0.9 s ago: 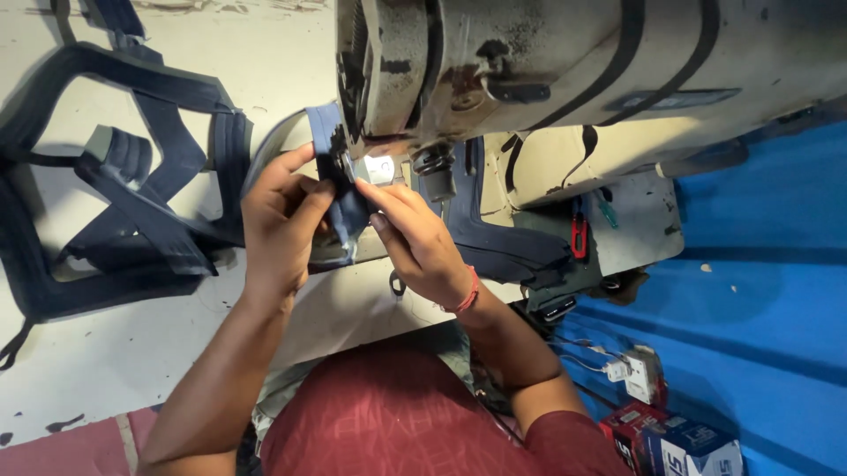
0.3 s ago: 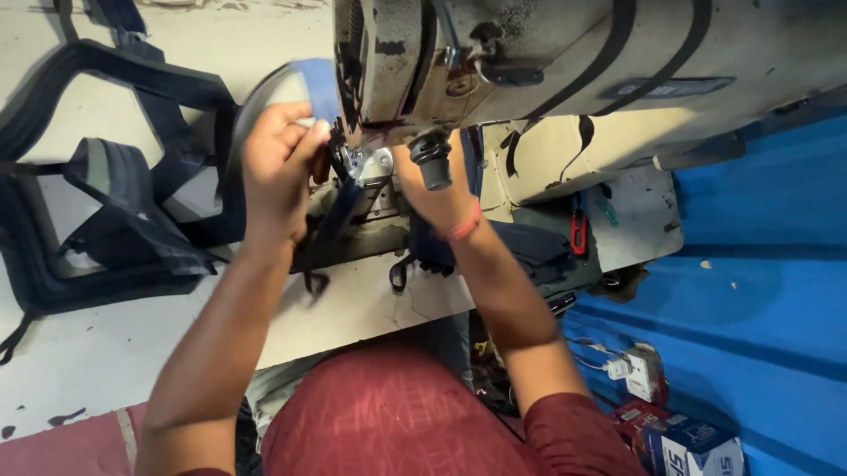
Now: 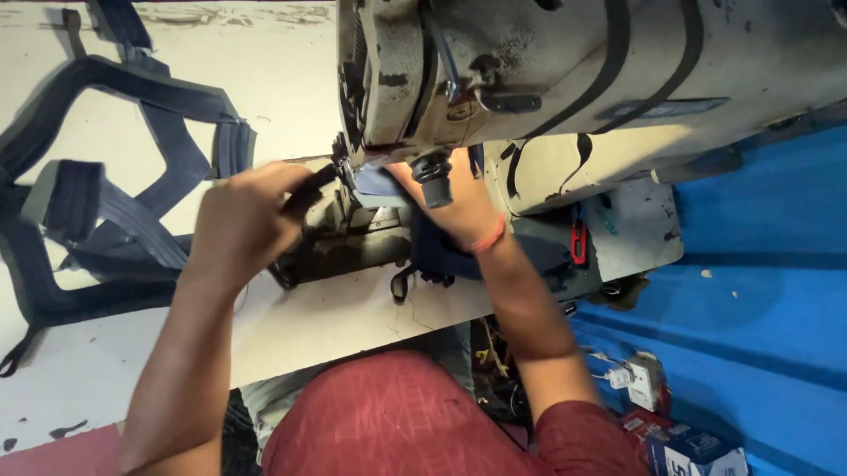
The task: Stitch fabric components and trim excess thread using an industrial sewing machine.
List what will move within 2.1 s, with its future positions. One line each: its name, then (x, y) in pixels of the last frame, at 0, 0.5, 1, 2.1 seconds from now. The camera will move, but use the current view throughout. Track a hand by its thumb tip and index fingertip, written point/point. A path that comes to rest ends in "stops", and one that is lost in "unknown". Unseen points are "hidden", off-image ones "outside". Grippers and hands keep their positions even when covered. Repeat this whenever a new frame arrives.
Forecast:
navy fabric panel with stitched edging: (304, 194) (277, 170) stops
L-shaped navy fabric panel: (437, 238) (355, 257) (378, 265) (368, 229)
left hand: (311, 185)/(320, 165) (337, 203)/(333, 192) (363, 219)/(344, 196) (353, 261)/(346, 237)
right hand: (394, 176)/(400, 172) (376, 294)/(373, 256) (409, 311)/(400, 294) (419, 231)/(404, 203)

